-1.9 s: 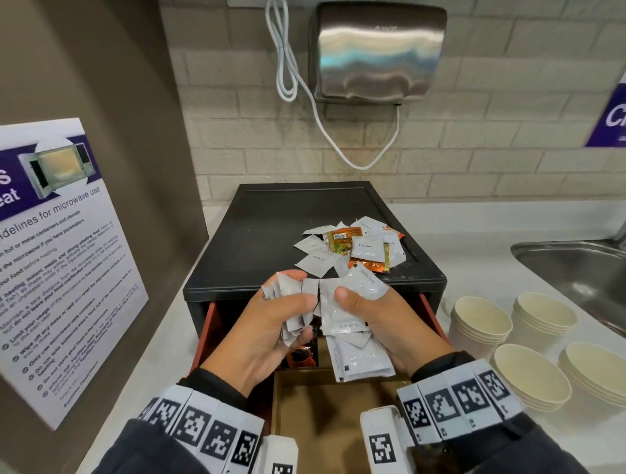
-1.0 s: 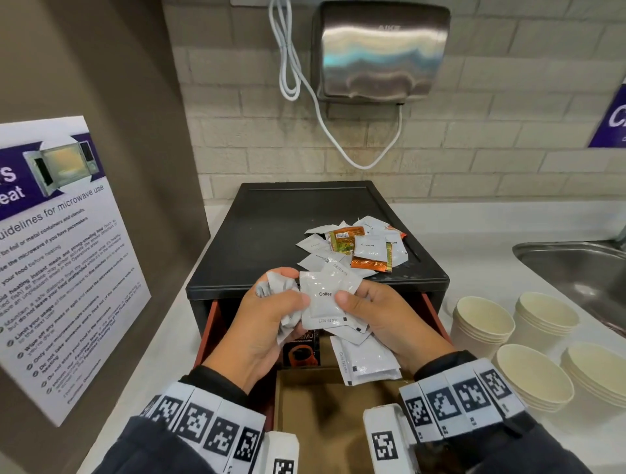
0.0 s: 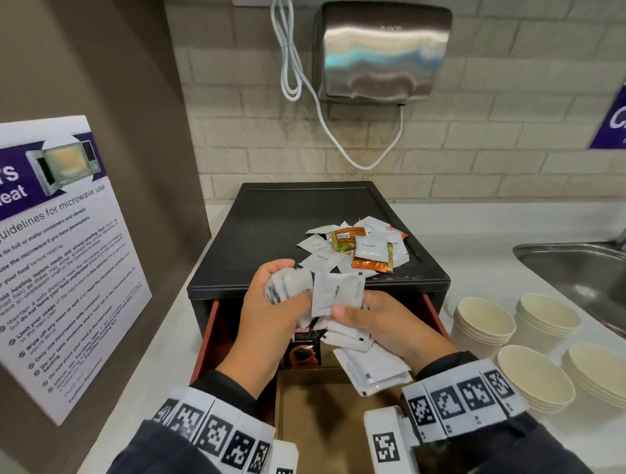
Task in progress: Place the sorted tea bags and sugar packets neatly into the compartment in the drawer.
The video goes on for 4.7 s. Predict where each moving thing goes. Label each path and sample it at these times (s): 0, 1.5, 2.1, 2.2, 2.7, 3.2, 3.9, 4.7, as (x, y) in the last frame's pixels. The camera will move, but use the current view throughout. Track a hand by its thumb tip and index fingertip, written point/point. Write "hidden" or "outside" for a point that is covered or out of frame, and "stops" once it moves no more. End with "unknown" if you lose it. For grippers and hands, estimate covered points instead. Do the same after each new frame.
stack of white sachets: (290, 291) (303, 313) (297, 295) (295, 293) (318, 303) (305, 309) (310, 327) (302, 317)
loose handful of white sachets: (354, 334) (353, 357) (353, 347) (353, 337) (349, 355) (341, 361) (363, 315) (353, 288)
left hand: (315, 293)/(299, 261) (324, 308)/(323, 296) (318, 284)/(313, 248) (317, 282)/(310, 244) (349, 304)/(331, 275) (331, 302)/(319, 284) (327, 341)/(344, 297) (315, 327)/(337, 287)
right hand: (326, 308)/(318, 305) (316, 317)/(319, 307) (329, 294)/(327, 312) (336, 287)/(330, 305) (331, 294)/(323, 309) (323, 297)/(327, 317) (360, 272)/(359, 255) (372, 280)/(356, 274)

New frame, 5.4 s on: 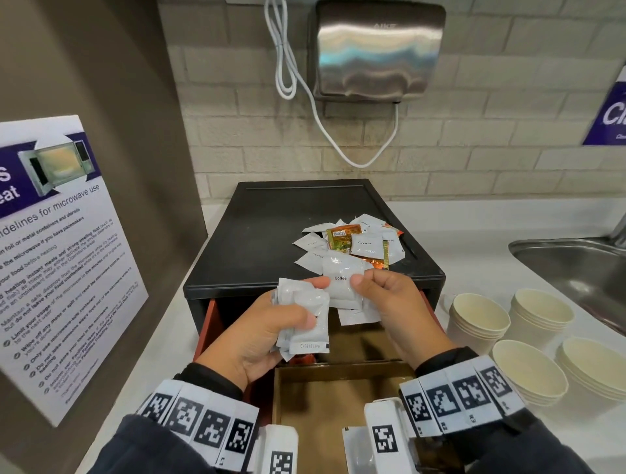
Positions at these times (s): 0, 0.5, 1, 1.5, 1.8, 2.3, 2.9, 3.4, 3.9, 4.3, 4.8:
stack of white sachets: (303, 319) (296, 303) (298, 305) (298, 306) (301, 311) (290, 301) (302, 312) (306, 314) (285, 296) stops
loose handful of white sachets: (349, 287) (336, 305) (338, 310) (335, 311) (336, 313) (345, 298) (341, 320) (343, 300) (343, 288) (340, 289) (343, 281)
left hand: (320, 334)/(337, 286) (316, 300)/(304, 266) (325, 290)/(313, 264) (320, 300)/(313, 269) (338, 316)/(323, 276) (318, 306)/(308, 266) (327, 301)/(322, 277) (321, 322)/(322, 282) (300, 299)/(293, 265) (304, 302)/(298, 265) (301, 294)/(288, 259)
right hand: (351, 273)/(351, 295) (319, 297)/(332, 308) (316, 303)/(315, 296) (324, 303)/(321, 305) (317, 305)/(324, 301) (342, 285)/(338, 298) (316, 303)/(330, 313) (315, 308)/(318, 285) (338, 296)/(340, 253) (333, 294)/(343, 253) (343, 289)/(350, 250)

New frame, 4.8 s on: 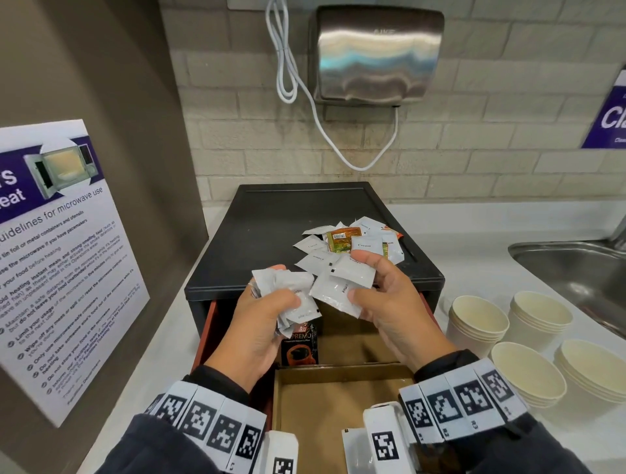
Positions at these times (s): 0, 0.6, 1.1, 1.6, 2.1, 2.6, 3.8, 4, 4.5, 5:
stack of white sachets: (288, 297) (305, 293) (302, 302) (290, 296) (303, 312) (303, 308) (304, 301) (305, 302) (314, 314) (327, 330)
loose handful of white sachets: (342, 283) (330, 265) (324, 265) (362, 282) hidden hidden hidden hidden hidden hidden
single white coffee sachet: (356, 451) (356, 451) (356, 451) (356, 451) (356, 451) (356, 451) (358, 366) (347, 330) (336, 306) hidden
left hand: (301, 296)/(289, 261) (339, 313)/(313, 261) (331, 314)/(334, 273) (311, 294)/(303, 270) (334, 311)/(337, 294) (328, 319)/(330, 300) (318, 301)/(316, 283) (321, 302)/(322, 284) (327, 309)/(338, 295) (327, 299)/(352, 320)
right hand: (343, 291)/(350, 252) (343, 283)/(332, 250) (340, 274)/(324, 248) (359, 272)/(364, 250) (341, 263)/(312, 275) (331, 277)/(319, 265) (358, 344)/(348, 320) (353, 309)/(348, 296) (323, 303)/(307, 292) (328, 319)/(305, 315)

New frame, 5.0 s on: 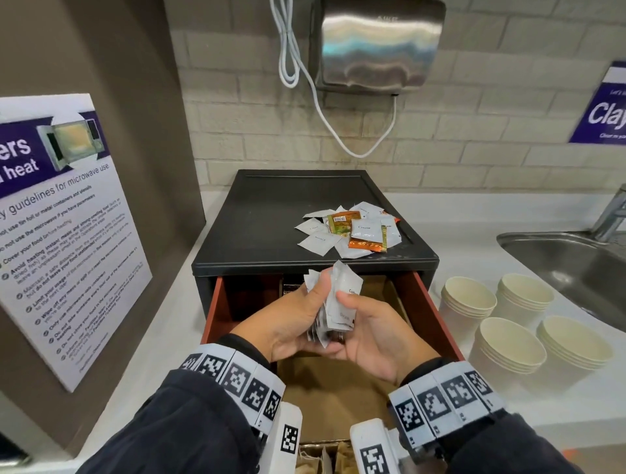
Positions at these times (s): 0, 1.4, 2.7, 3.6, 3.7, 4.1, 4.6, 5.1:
stack of white sachets: (331, 303) (320, 299) (345, 303) (375, 299) (374, 297) (370, 300) (383, 310) (380, 308)
left hand: (333, 272)/(353, 296) (303, 257)/(332, 285) (361, 314)/(357, 294) (385, 300)/(380, 291) (386, 302)/(377, 288) (373, 298)/(382, 295) (383, 305)/(391, 300) (384, 273)/(377, 272)
right hand: (332, 291)/(309, 290) (299, 324)/(328, 269) (315, 325)/(334, 290) (379, 290)/(379, 302) (379, 282)/(372, 289) (370, 281)/(368, 290) (405, 283)/(395, 277) (414, 296)/(408, 300)

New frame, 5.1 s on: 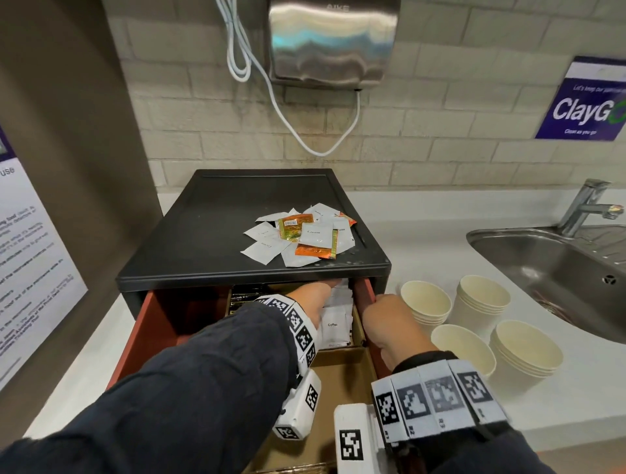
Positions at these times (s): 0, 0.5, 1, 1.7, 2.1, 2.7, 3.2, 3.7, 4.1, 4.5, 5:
gold and orange tea packet: (316, 248) (316, 248) (316, 248) (316, 248) (316, 248) (316, 248) (316, 248) (316, 248) (316, 248) (285, 246) (244, 243)
left hand: (339, 279)/(334, 278) (336, 292)/(335, 291) (349, 302)/(348, 305) (337, 273)/(340, 291) (335, 327)/(340, 313) (350, 336)/(347, 333) (348, 309)/(334, 298) (263, 254)/(272, 250) (251, 232)/(255, 217) (262, 226)/(266, 219) (245, 224)/(232, 212)
right hand: (366, 304)/(362, 308) (362, 300)/(361, 307) (366, 309)/(365, 308) (365, 303)/(362, 308) (365, 309)/(361, 310) (363, 304)/(360, 311) (365, 310)/(361, 311) (380, 285)/(377, 258) (304, 244)/(318, 218) (277, 242)/(283, 237) (235, 235)/(227, 198)

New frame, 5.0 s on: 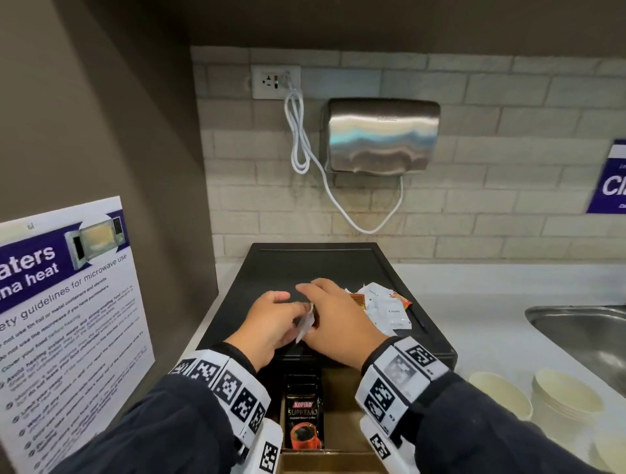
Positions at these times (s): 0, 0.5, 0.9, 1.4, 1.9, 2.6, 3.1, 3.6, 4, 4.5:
gold and orange tea packet: (305, 324) (310, 286) (291, 306) (292, 312) (297, 309) (299, 311) (296, 312) (284, 308) hidden hidden
gold and orange tea packet: (358, 300) (350, 304) (343, 307) (333, 287) (298, 301) (300, 306) (298, 309) (281, 301) hidden hidden
orange and cream creamer packet: hidden hidden hidden hidden hidden (387, 298) (367, 297) (315, 298) (300, 309) (299, 310)
left hand: (308, 305)/(295, 293) (301, 276)/(312, 283) (299, 304)/(292, 297) (300, 301)/(305, 296) (302, 297)/(301, 297) (300, 299)/(287, 290) (298, 304)/(282, 284) (303, 289)/(308, 290) (297, 295)/(298, 291) (297, 295)/(297, 291)
right hand: (301, 318)/(294, 281) (301, 291)/(297, 254) (343, 313)/(348, 286) (334, 278)/(333, 281) (355, 274)/(348, 280) (395, 302)/(395, 297) (373, 302)/(368, 298) (331, 291)/(328, 285) (392, 317)/(370, 315) (382, 310)/(379, 308)

